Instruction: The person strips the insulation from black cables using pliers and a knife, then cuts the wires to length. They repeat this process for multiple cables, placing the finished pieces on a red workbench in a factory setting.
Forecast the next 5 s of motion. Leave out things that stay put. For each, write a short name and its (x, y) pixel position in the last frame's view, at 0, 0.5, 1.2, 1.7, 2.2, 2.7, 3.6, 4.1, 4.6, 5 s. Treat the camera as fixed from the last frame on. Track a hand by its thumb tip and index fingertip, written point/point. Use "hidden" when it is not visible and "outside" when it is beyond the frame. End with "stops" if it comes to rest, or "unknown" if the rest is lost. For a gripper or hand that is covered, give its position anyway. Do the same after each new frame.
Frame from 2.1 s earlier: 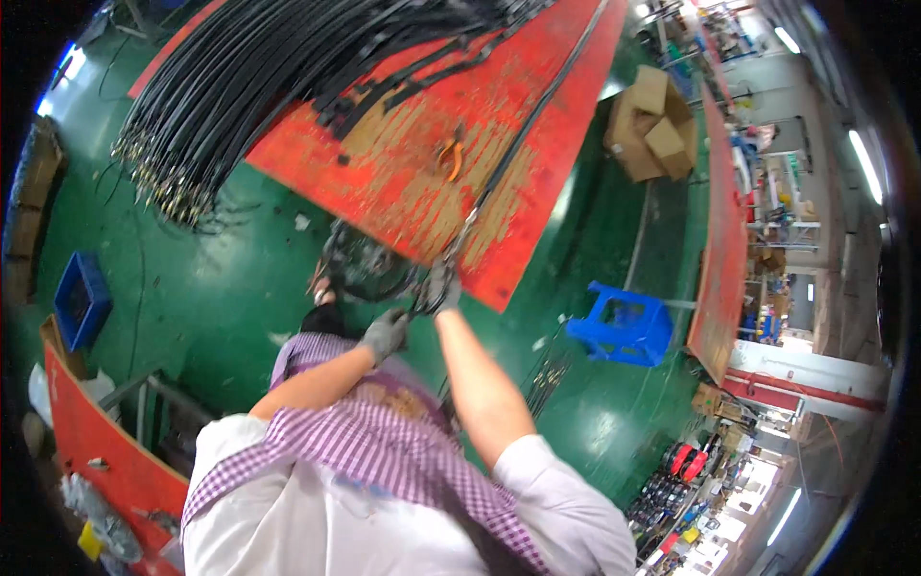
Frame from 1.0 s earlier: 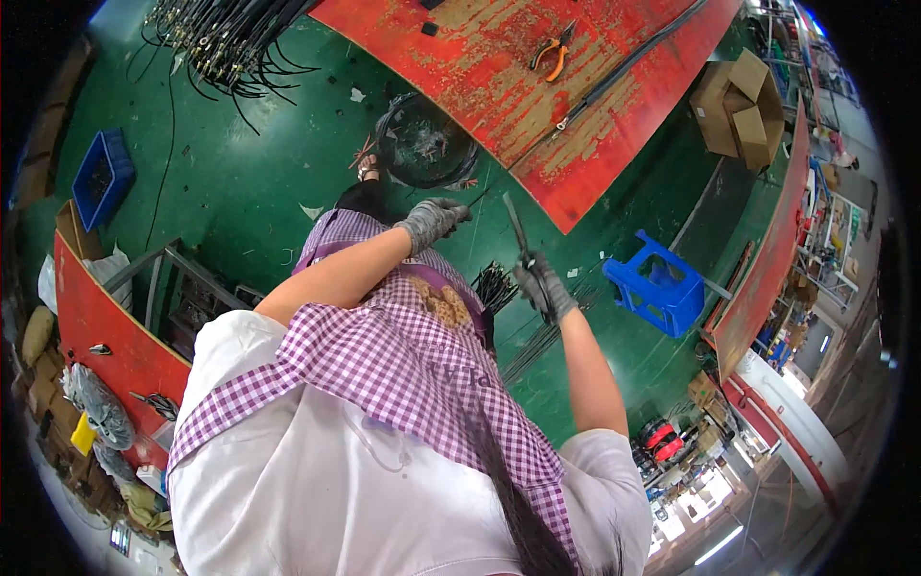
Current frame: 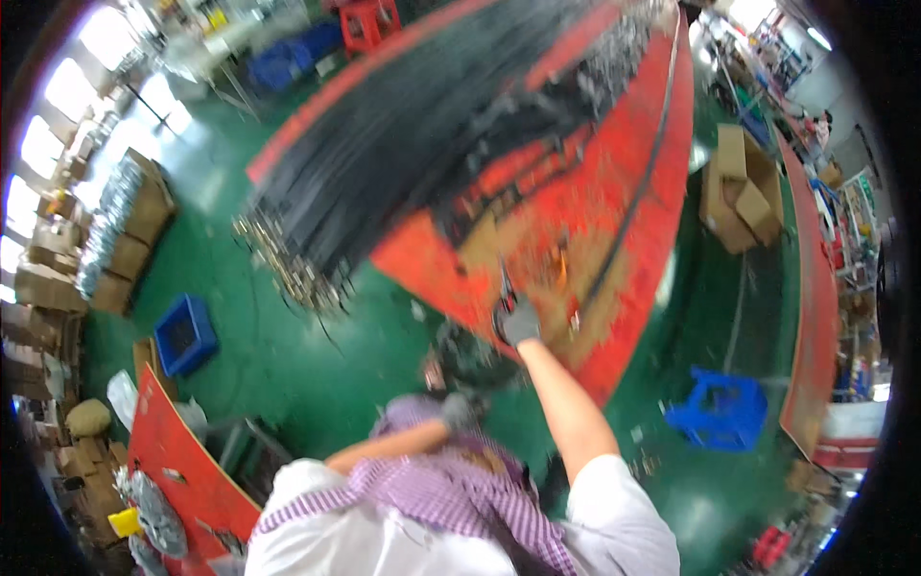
large black scissors: (507, 300) (499, 278) stops
black sleeved cable with metal terminal: (643, 187) (653, 145) (679, 164) (678, 155) (596, 5) (480, 74) (384, 170) (374, 211) (381, 214) hidden
thin black wire: hidden hidden hidden (547, 350) (527, 342) hidden hidden hidden hidden hidden
left hand: (483, 403)/(485, 398) (558, 313)/(555, 308) (595, 291)/(594, 296) (605, 271)/(606, 278) (594, 4)/(599, 8) (343, 189)/(347, 200) (328, 302)/(332, 297) (325, 323)/(325, 318) (323, 312)/(327, 319) (335, 351)/(326, 350)
right hand: (501, 310)/(512, 299) (540, 374)/(532, 378) (562, 419)/(551, 423) (561, 417)/(559, 412) (522, 362)/(513, 371) (482, 347)/(482, 348) (480, 357)/(475, 368) (481, 362)/(483, 369) (482, 362)/(480, 372) (472, 375)/(476, 365)

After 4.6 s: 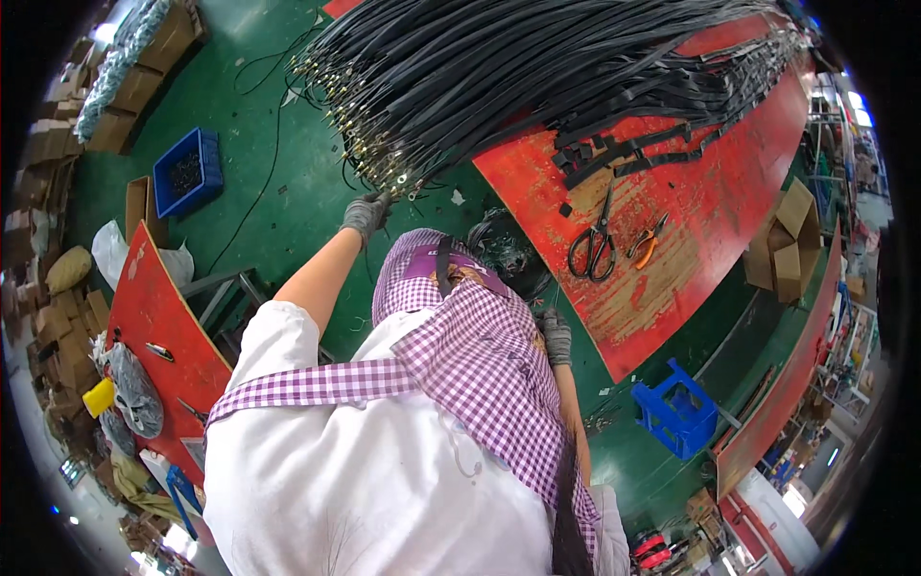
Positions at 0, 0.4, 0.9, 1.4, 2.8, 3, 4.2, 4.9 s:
long flat black sleeve: hidden hidden hidden hidden (737, 71) (834, 111) (731, 191) (735, 195)
left hand: (388, 192)/(388, 199) (397, 248)/(382, 240) (540, 211)/(536, 210) (551, 210)/(548, 204) (546, 217)/(545, 211) (548, 213)/(546, 208) (540, 207)/(541, 202) (591, 394)/(590, 392)
right hand: (548, 308)/(537, 313) (532, 316)/(537, 306) (547, 254)/(552, 245) (576, 253)/(592, 246) (758, 80)/(747, 77) (859, 154)/(853, 150) (646, 273)/(639, 275) outside

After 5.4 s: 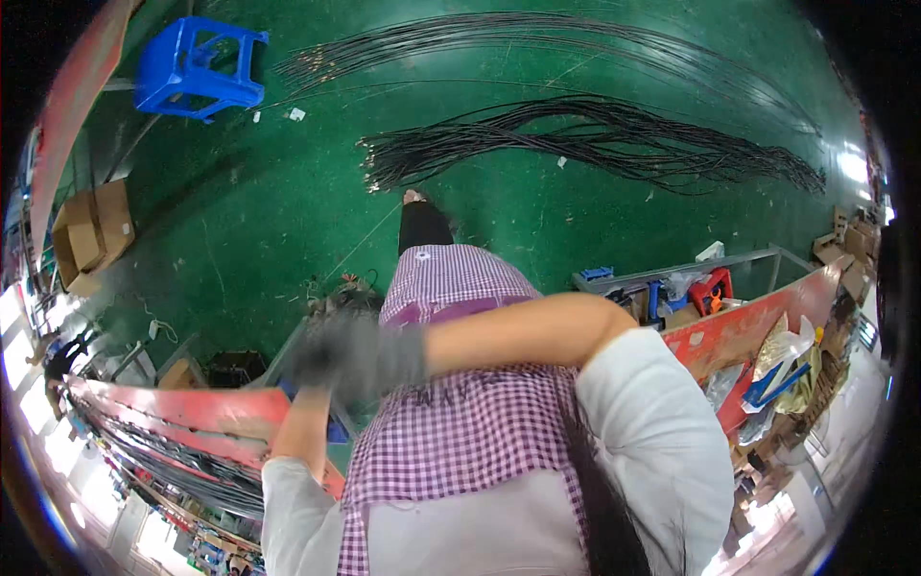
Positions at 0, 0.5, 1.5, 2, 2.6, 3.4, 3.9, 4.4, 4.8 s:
black cable with ring terminal: hidden hidden (452, 137) (430, 179) (375, 237) (384, 213) (281, 315) (360, 443) (362, 565)
stiff control cable with brass fitting: hidden hidden hidden (406, 79) (406, 79) (317, 139) (144, 201) (94, 301) outside
thin black wire: hidden hidden (375, 180) (355, 171) hidden hidden hidden hidden hidden
left hand: (345, 315)/(346, 297) (387, 243)/(388, 240) (380, 204)/(376, 201) (384, 168)/(376, 165) (271, 286)/(262, 290) (388, 210)/(384, 211) (229, 384)/(223, 371) outside outside
right hand: (334, 394)/(322, 379) (492, 153)/(499, 156) (450, 136)/(450, 132) (454, 173)/(454, 175) (374, 178)/(375, 181) (320, 134)/(326, 134) (168, 195)/(173, 190) (152, 264)/(160, 281) (246, 544)/(245, 540)

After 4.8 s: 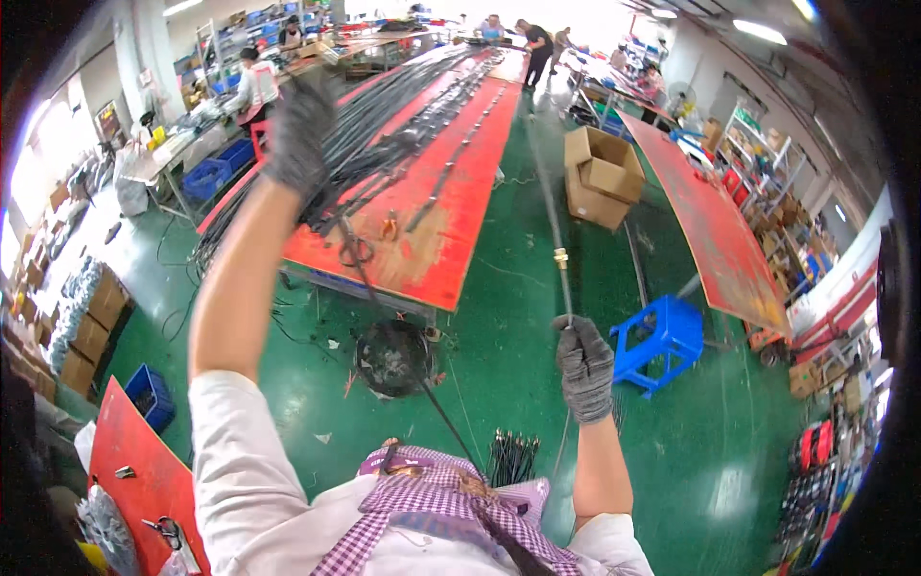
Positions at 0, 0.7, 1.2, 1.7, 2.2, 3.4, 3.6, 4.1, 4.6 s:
black cable with ring terminal: (389, 328) (346, 249) (417, 327) (472, 377) (501, 409) (346, 338) (347, 341) (390, 322) (400, 316)
stiff control cable with brass fitting: (566, 288) (449, 273) (495, 272) (519, 304) (549, 354) (390, 281) (395, 291) (427, 307) (430, 295)
left hand: (299, 94)/(297, 76) (355, 148)/(368, 161) (456, 237)/(459, 254) (501, 299)/(510, 312) (532, 358)/(535, 361) (374, 291)/(384, 300) (373, 300)/(386, 311) (391, 309)/(409, 309) (399, 299)/(412, 299)
right hand: (565, 338)/(558, 331) (456, 316)/(449, 312) (492, 318)/(484, 321) (520, 311)/(521, 290) (541, 359)/(538, 344) (371, 271)/(381, 268) (368, 278)/(376, 277) (391, 289)/(398, 288) (398, 287)/(407, 282)

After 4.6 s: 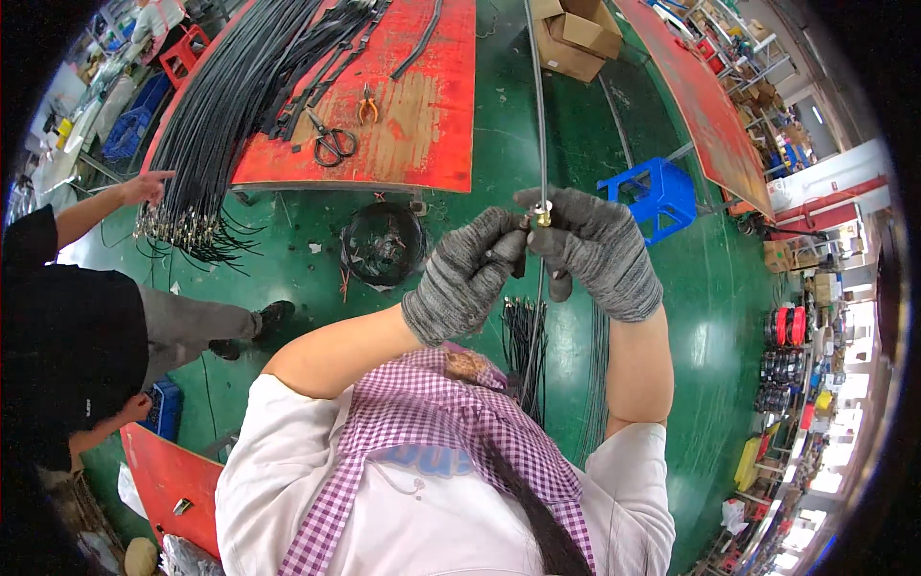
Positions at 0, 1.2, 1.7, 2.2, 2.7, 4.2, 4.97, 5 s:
black cable with ring terminal: (520, 264) (505, 314) (526, 301) (573, 300) (576, 303) (464, 107) (460, 180) (453, 181)
stiff control cable with brass fitting: (543, 223) (575, 228) (598, 224) (616, 211) (617, 220) (495, 4) (469, 135) (460, 136)
left hand: (517, 241)/(527, 234) (572, 271)/(584, 256) (590, 250)/(591, 244) (605, 244)/(594, 235) (597, 249)/(588, 237) (482, 22)/(485, 21) (459, 150)/(467, 159) (449, 149)/(457, 157)
right hand: (535, 234)/(526, 216) (571, 241)/(562, 223) (594, 242)/(591, 230) (615, 224)/(600, 214) (614, 236)/(599, 216) (490, 7)/(480, 12) (473, 133)/(465, 141) (467, 131)/(458, 138)

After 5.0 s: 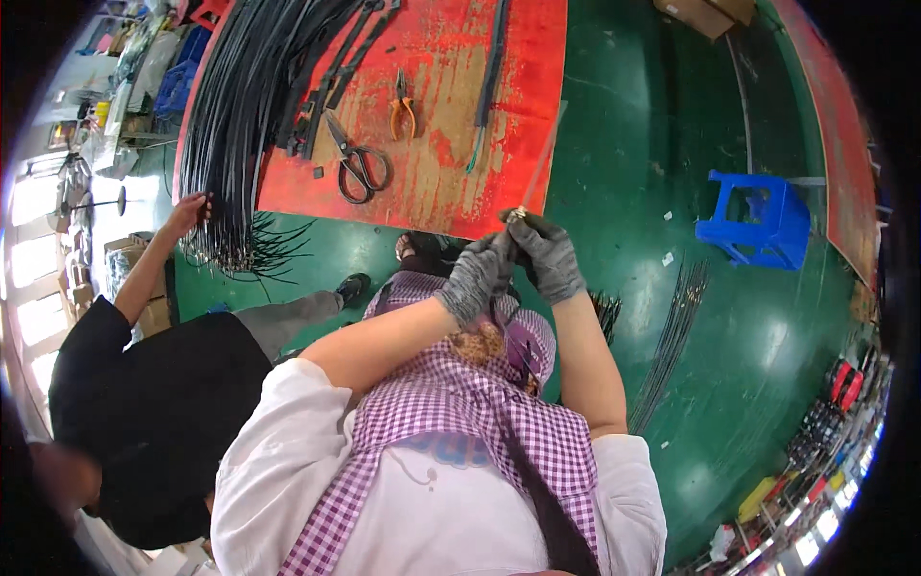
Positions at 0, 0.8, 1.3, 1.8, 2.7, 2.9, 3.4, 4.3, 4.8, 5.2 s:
black cable with ring terminal: (494, 295) (400, 209) (439, 225) (455, 231) (350, 229) (351, 225) (343, 229) (384, 236) (382, 310) (381, 337)
stiff control cable with brass fitting: (517, 217) (413, 144) (450, 160) (468, 190) (375, 189) (363, 194) (379, 200) (410, 237) (431, 285) (428, 294)
pulling rod with green cord loop: (472, 156) (453, 146) (419, 193) (450, 167) (446, 140) (440, 138) (392, 140) (361, 184) (397, 247) (391, 266)
left hand: (497, 239)/(510, 248) (411, 154)/(415, 166) (450, 170)/(451, 179) (459, 202)/(464, 207) (358, 196)/(355, 208) (345, 199)/(341, 210) (358, 209)/(357, 221) (387, 238)/(394, 251) (414, 280)/(424, 286) (411, 293)/(407, 309)
right hand: (524, 220)/(512, 222) (483, 156)/(482, 158) (413, 289)/(399, 261) (463, 215)/(473, 197) (462, 154)/(475, 150) (453, 155)/(467, 150) (404, 174)/(416, 169) (398, 255)/(411, 235) (410, 304)/(416, 278) (415, 315)/(418, 295)

